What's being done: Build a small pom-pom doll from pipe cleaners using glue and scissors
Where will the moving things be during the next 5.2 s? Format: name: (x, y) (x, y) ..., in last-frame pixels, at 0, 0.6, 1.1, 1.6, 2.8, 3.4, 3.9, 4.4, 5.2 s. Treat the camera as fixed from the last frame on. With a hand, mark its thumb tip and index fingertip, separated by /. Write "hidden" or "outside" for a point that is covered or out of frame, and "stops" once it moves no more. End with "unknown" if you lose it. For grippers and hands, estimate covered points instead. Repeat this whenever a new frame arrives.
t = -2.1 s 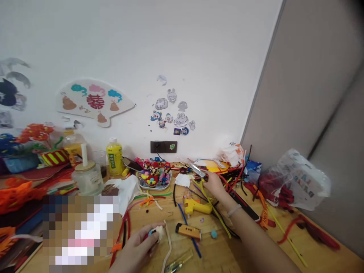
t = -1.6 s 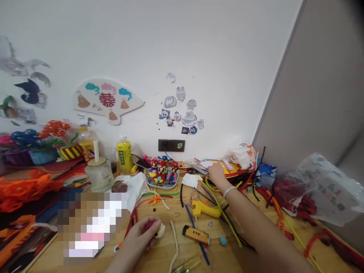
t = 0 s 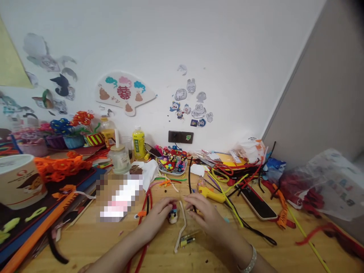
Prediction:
small white and blue pom-pom doll: (173, 216) (173, 221) (173, 223) (176, 228) (177, 228) (176, 226) (172, 225) (172, 230) (174, 244)
short black pipe cleaner: (189, 180) (178, 206) (178, 207) (177, 205) (182, 210) (181, 206) (178, 200) (178, 198) (185, 210)
orange lighter with black top: (193, 209) hidden hidden hidden hidden hidden (197, 209) (196, 203) (202, 204)
left hand: (172, 205)/(178, 201) (176, 208)/(182, 210) (176, 209)/(183, 210) (178, 215)/(185, 216) (178, 213)/(183, 216) (177, 209)/(180, 218) (175, 206)/(175, 215) (176, 207)/(174, 218) (182, 218)/(181, 229)
right hand: (189, 213)/(182, 202) (187, 213)/(179, 201) (187, 216)/(186, 215) (182, 222)/(175, 214) (188, 208)/(184, 203) (191, 205)/(187, 197) (198, 213)/(197, 209) (201, 207)/(197, 206) (192, 204)/(195, 208)

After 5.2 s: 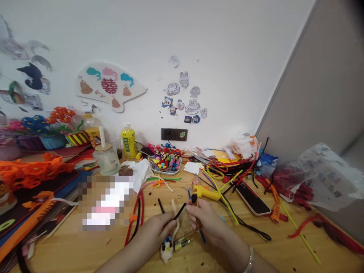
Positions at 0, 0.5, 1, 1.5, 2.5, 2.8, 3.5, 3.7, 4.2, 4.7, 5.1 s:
small white and blue pom-pom doll: (167, 249) (167, 244) (168, 251) (168, 253) (168, 256) (167, 257) (168, 259) (168, 260) (166, 264) stops
short black pipe cleaner: (178, 214) (175, 206) (177, 209) (177, 209) (178, 211) (179, 211) (181, 213) stops
orange lighter with black top: (196, 206) (197, 205) (194, 212) (194, 212) (191, 213) (190, 213) (192, 211) (193, 210) (194, 211) (191, 213) (195, 209)
left hand: (176, 221)/(174, 233) (173, 214)/(167, 226) (177, 218)/(171, 232) (178, 219)/(171, 233) (179, 221)/(172, 236) (180, 221)/(173, 237) (183, 224)/(176, 240) (182, 224)/(176, 241) (184, 226)/(179, 246) stops
right hand: (186, 206)/(189, 210) (198, 194)/(192, 205) (196, 201)/(194, 215) (195, 202)/(193, 215) (191, 202)/(190, 215) (190, 203)/(189, 216) (193, 197)/(191, 213) (193, 195)/(191, 213) (192, 199)/(191, 215) (190, 201)/(188, 218) (194, 198)/(192, 215)

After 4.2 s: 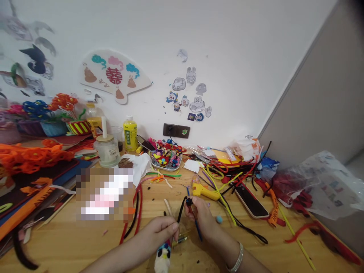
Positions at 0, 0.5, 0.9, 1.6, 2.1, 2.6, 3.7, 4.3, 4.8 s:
scissors with red and yellow handles: (208, 165) (208, 165) (208, 165) (208, 165) (208, 165) (209, 163) (225, 171) (202, 218) (195, 217)
small white and blue pom-pom doll: (163, 259) (162, 260) (162, 260) (161, 248) (160, 245) (161, 241) (150, 236) stops
short black pipe cleaner: (181, 211) (181, 212) (181, 211) (175, 200) (175, 203) (175, 201) (167, 201) (166, 205) (166, 206)
orange lighter with black top: (192, 209) (190, 210) (194, 207) (176, 207) (181, 205) stops
left hand: (182, 223)/(176, 242) (183, 223)/(176, 243) (183, 223)/(175, 242) (177, 214)/(169, 229) (179, 215)/(170, 230) (178, 214)/(168, 228) (166, 211)/(158, 223) (164, 213)/(156, 225) (164, 217)/(156, 227)
right hand: (192, 197)/(189, 213) (190, 199)/(187, 215) (193, 195)/(190, 212) (180, 209)/(175, 198) (224, 181)/(222, 177) (210, 166)/(212, 163) (228, 178)/(233, 168) (206, 233)/(206, 221) (197, 225)/(199, 222)

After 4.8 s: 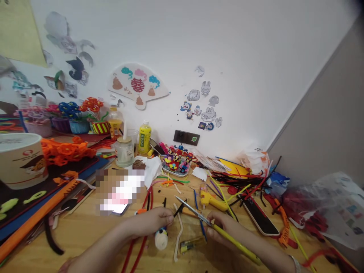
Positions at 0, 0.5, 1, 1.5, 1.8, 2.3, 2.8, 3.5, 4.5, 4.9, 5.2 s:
scissors with red and yellow handles: (209, 222) (209, 221) (210, 223) (205, 225) (200, 229) (195, 223) (192, 222) (216, 227) (229, 227) stops
small white and blue pom-pom doll: (161, 238) (161, 238) (162, 233) (168, 231) (169, 233) (167, 229) (169, 224) (169, 233) (172, 242) (172, 239) (173, 243)
short black pipe cleaner: (178, 210) (178, 211) (176, 209) (178, 206) (175, 207) (172, 207) (170, 207) hidden (183, 210) stops
left hand: (176, 220)/(167, 229) (176, 223)/(166, 228) (173, 218)/(166, 223) (178, 209)/(177, 216) (178, 212)/(178, 220) (178, 211)/(172, 219) (173, 209)/(169, 216) (177, 211)/(171, 220) (182, 213)/(181, 222) (188, 212)/(180, 224) (190, 216)/(181, 228)
right hand: (207, 233)/(208, 230) (207, 233)/(209, 229) (208, 235)/(210, 232) (201, 241)/(207, 232) (195, 250)/(200, 237) (191, 236)/(196, 232) (185, 232)/(192, 231) (227, 245)/(218, 222) (187, 210)/(188, 216) (187, 217)/(186, 216) (188, 218)/(188, 217)

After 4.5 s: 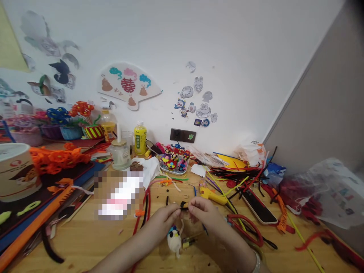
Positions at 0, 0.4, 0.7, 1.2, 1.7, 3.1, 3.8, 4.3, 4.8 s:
small white and blue pom-pom doll: (174, 240) (173, 237) (174, 241) (173, 244) (170, 238) (170, 222) (169, 224) (167, 227) (171, 235)
short black pipe cleaner: (183, 208) (185, 207) (185, 209) (186, 212) (182, 210) (181, 196) (182, 200) (184, 204) (185, 205)
orange lighter with black top: (191, 208) (191, 208) (191, 208) (191, 208) (191, 208) (191, 208) (185, 205) (198, 194) (197, 202)
left hand: (182, 211)/(182, 220) (187, 209)/(181, 222) (189, 213)/(181, 226) (190, 217)/(183, 231) (190, 217)/(184, 232) (180, 202)/(176, 211) (181, 204)/(176, 214) (183, 206)/(178, 220) (186, 209)/(179, 221)
right hand: (187, 207)/(189, 213) (187, 215)/(186, 213) (188, 215)/(187, 214) (190, 214)/(186, 210) (187, 217)/(186, 215) (208, 191)/(205, 192) (188, 205)/(185, 204) (196, 192)/(192, 195) (188, 200)/(192, 205)

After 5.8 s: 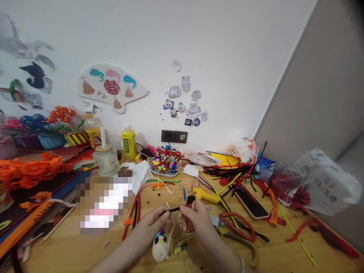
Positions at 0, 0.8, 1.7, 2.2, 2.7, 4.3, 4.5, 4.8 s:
small white and blue pom-pom doll: (160, 246) (156, 236) stops
orange lighter with black top: (192, 205) (188, 211) (186, 212) (184, 213) (187, 212) hidden (186, 213) (185, 215)
left hand: (176, 215)/(174, 219) (169, 206)/(166, 217) (170, 207)/(167, 217) (170, 209)/(167, 219) (169, 207)/(167, 216) (171, 208)/(168, 220) (170, 208)/(168, 217) (167, 207)/(167, 215)
right hand: (180, 205)/(184, 206) (190, 200)/(184, 210) (187, 202)/(185, 213) stops

